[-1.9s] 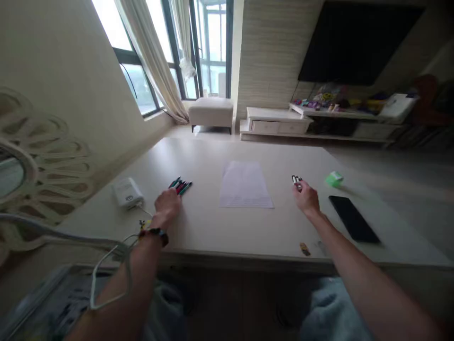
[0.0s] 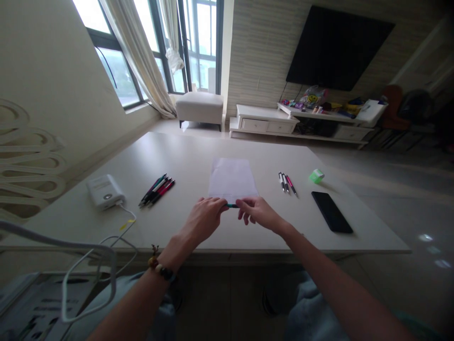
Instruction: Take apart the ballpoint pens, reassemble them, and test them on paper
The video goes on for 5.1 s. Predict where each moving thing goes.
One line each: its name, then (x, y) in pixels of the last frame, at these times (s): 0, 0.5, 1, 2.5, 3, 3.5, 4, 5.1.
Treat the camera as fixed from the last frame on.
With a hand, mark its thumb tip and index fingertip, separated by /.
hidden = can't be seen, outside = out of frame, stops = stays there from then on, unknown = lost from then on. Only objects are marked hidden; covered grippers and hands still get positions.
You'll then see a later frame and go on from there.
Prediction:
green ballpoint pen: (231, 206) (232, 206) (233, 205) (236, 212) (230, 211) (237, 217) (227, 212) (226, 222)
black pen grip with tip: hidden hidden (246, 204) (266, 180) (253, 208) (249, 218) stops
thin ink refill: hidden hidden hidden (245, 198) (237, 198) (242, 203) (231, 195) (243, 190)
left hand: (227, 208)/(228, 211) (228, 209)/(230, 212) (229, 210)/(230, 213) (243, 205)/(244, 214) (239, 204)/(239, 211) (244, 209)/(244, 218) (235, 204)/(234, 210) (230, 205)/(233, 209)
right hand: (235, 204)/(235, 212) (237, 202)/(237, 211) (238, 208)/(240, 204) (272, 173)/(261, 177) (249, 212)/(251, 196) (247, 189)/(245, 194) (248, 212)/(247, 213) (243, 186)/(240, 191)

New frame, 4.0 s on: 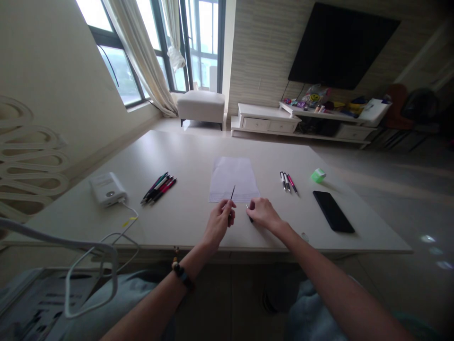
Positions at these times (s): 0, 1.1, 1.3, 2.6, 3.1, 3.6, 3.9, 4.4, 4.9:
green ballpoint pen: (228, 210) (228, 220) (221, 218) (228, 214) (228, 209) (214, 205) (223, 206) (230, 207) (228, 207)
thin ink refill: (233, 193) (244, 188) (240, 210) (238, 215) (238, 215) (234, 212) (246, 185) (238, 197) (230, 194)
left hand: (236, 202)/(235, 208) (232, 203)/(234, 208) (227, 205)/(225, 204) (173, 210)/(174, 209) (234, 212)/(226, 214) (217, 209)/(217, 210) (227, 211)/(228, 209) (232, 211)/(236, 210) (233, 207)/(235, 206)
right hand: (249, 210)/(249, 211) (244, 184)/(242, 189) (239, 204)/(241, 207) (298, 206)/(294, 206) (249, 207)/(250, 209) (236, 222)/(237, 217) (238, 188)/(237, 193) (237, 192)/(237, 196) (231, 200)/(231, 207)

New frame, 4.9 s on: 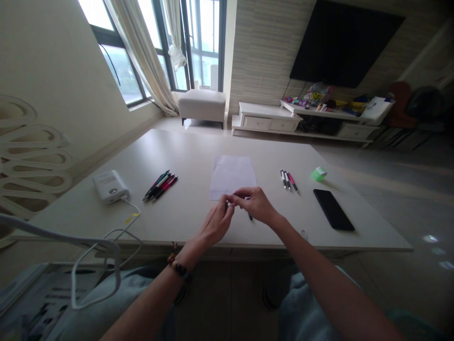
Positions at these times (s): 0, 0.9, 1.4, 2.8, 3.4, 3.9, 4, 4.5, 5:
green ballpoint pen: (228, 205) (214, 199) (216, 200) (232, 204) (231, 204) (225, 201) (226, 201) (229, 200) (234, 203)
black pen grip with tip: (250, 216) (250, 216) (251, 213) hidden (257, 183) (259, 180) (259, 181) (256, 170) (239, 184)
thin ink refill: (230, 191) (218, 186) (220, 187) (238, 196) (236, 197) (229, 190) (230, 190) (232, 190) (238, 194)
left hand: (233, 204)/(235, 204) (221, 192)/(224, 200) (222, 194)/(223, 203) (235, 203)/(235, 211) (234, 204)/(235, 212) (231, 197)/(236, 196) (231, 197)/(236, 195) (234, 196)/(238, 201) (236, 201)/(240, 206)
right hand: (231, 197)/(231, 204) (246, 208)/(243, 207) (245, 205)/(244, 204) (247, 185)/(250, 184) (259, 187)/(256, 183) (261, 184)/(259, 180) (261, 184)/(260, 183) (254, 174)/(254, 171) (241, 187)/(241, 181)

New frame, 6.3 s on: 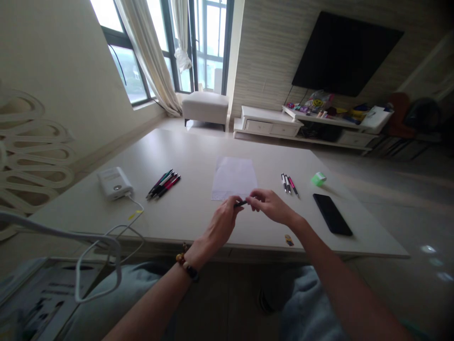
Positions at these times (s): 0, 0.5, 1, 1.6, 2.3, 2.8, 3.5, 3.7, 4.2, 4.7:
green ballpoint pen: (238, 204) (239, 204) (239, 205) (239, 204) (241, 204) (265, 182) (289, 180) (285, 180) (260, 182) (255, 186)
black pen grip with tip: (244, 202) (245, 201) (245, 203) (246, 203) (247, 202) (256, 187) (281, 189) (277, 189) (249, 186) (245, 190)
left hand: (242, 207)/(243, 203) (240, 208)/(242, 203) (241, 208)/(244, 201) (241, 209)/(244, 200) (241, 205)/(244, 202) (248, 190)/(261, 196) (257, 218)/(247, 203) (259, 223)/(249, 206) (256, 225)/(246, 207) (256, 226)/(247, 207)
right hand: (246, 199)/(249, 208) (250, 196)/(254, 211) (249, 196)/(255, 212) (248, 197)/(256, 212) (250, 193)/(256, 211) (262, 184)/(260, 182) (297, 169)/(293, 175) (288, 164)/(283, 171) (246, 182)/(247, 186) (246, 190)/(244, 194)

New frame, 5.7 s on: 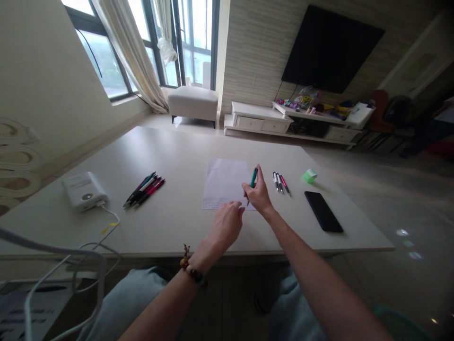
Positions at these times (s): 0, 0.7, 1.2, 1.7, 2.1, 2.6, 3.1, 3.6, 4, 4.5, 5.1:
green ballpoint pen: (253, 183) (265, 177) (291, 184) stops
black pen grip with tip: (249, 198) (267, 192) (294, 191) stops
red ballpoint pen: hidden hidden hidden (150, 191) (193, 181) (231, 193) (239, 207) (233, 209) stops
black pen grip with tip: hidden hidden hidden hidden (199, 194) (242, 199) (241, 205) (241, 210) stops
left hand: (243, 208)/(244, 209) (257, 205)/(255, 207) (201, 197)/(203, 198) (151, 198)/(147, 200) (199, 187)/(198, 192) (233, 195)/(228, 175) (228, 207)/(232, 210) (231, 208)/(230, 213) (228, 208)/(228, 212) (228, 209)/(228, 214) (229, 210)/(228, 218)
right hand: (245, 185)/(250, 170) (258, 191)/(255, 188) (293, 192)/(292, 190) (298, 187)/(296, 187) (255, 190)/(251, 198) (245, 200)/(255, 213) (245, 204)/(250, 218) (243, 205)/(241, 225) (239, 208)/(238, 212) (238, 208)/(238, 211) (243, 203)/(242, 209)

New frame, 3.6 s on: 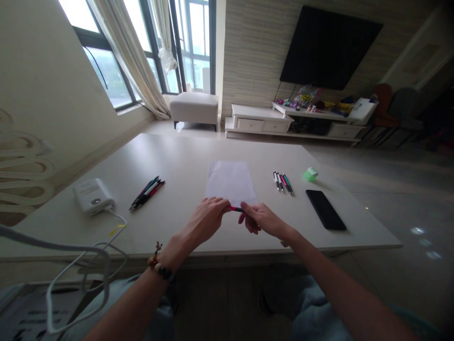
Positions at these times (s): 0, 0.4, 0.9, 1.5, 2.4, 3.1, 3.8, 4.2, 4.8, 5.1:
red ballpoint pen: (233, 208) (231, 208) (231, 207) (230, 210) (238, 216) (237, 218) (228, 221) (230, 220) (233, 227) (229, 227)
black pen grip with tip: (240, 209) (238, 208) (239, 207) (239, 208) (245, 201) (248, 193) (254, 222) stops
left hand: (231, 207)/(230, 213) (227, 208)/(228, 212) (228, 208)/(228, 214) (229, 210)/(229, 217) (245, 212)/(245, 218) (243, 208)/(246, 216) (237, 209)/(235, 216) (237, 210)/(237, 218) (242, 214)/(241, 223) (238, 214)/(237, 221)
right hand: (242, 204)/(241, 224) (238, 208)/(238, 211) (237, 207)/(238, 210) (241, 203)/(241, 208) (242, 200)/(241, 189) (245, 193)/(247, 185) (251, 215)/(253, 204) (251, 215)/(251, 205) (250, 191)/(249, 195) (251, 214)/(253, 217)

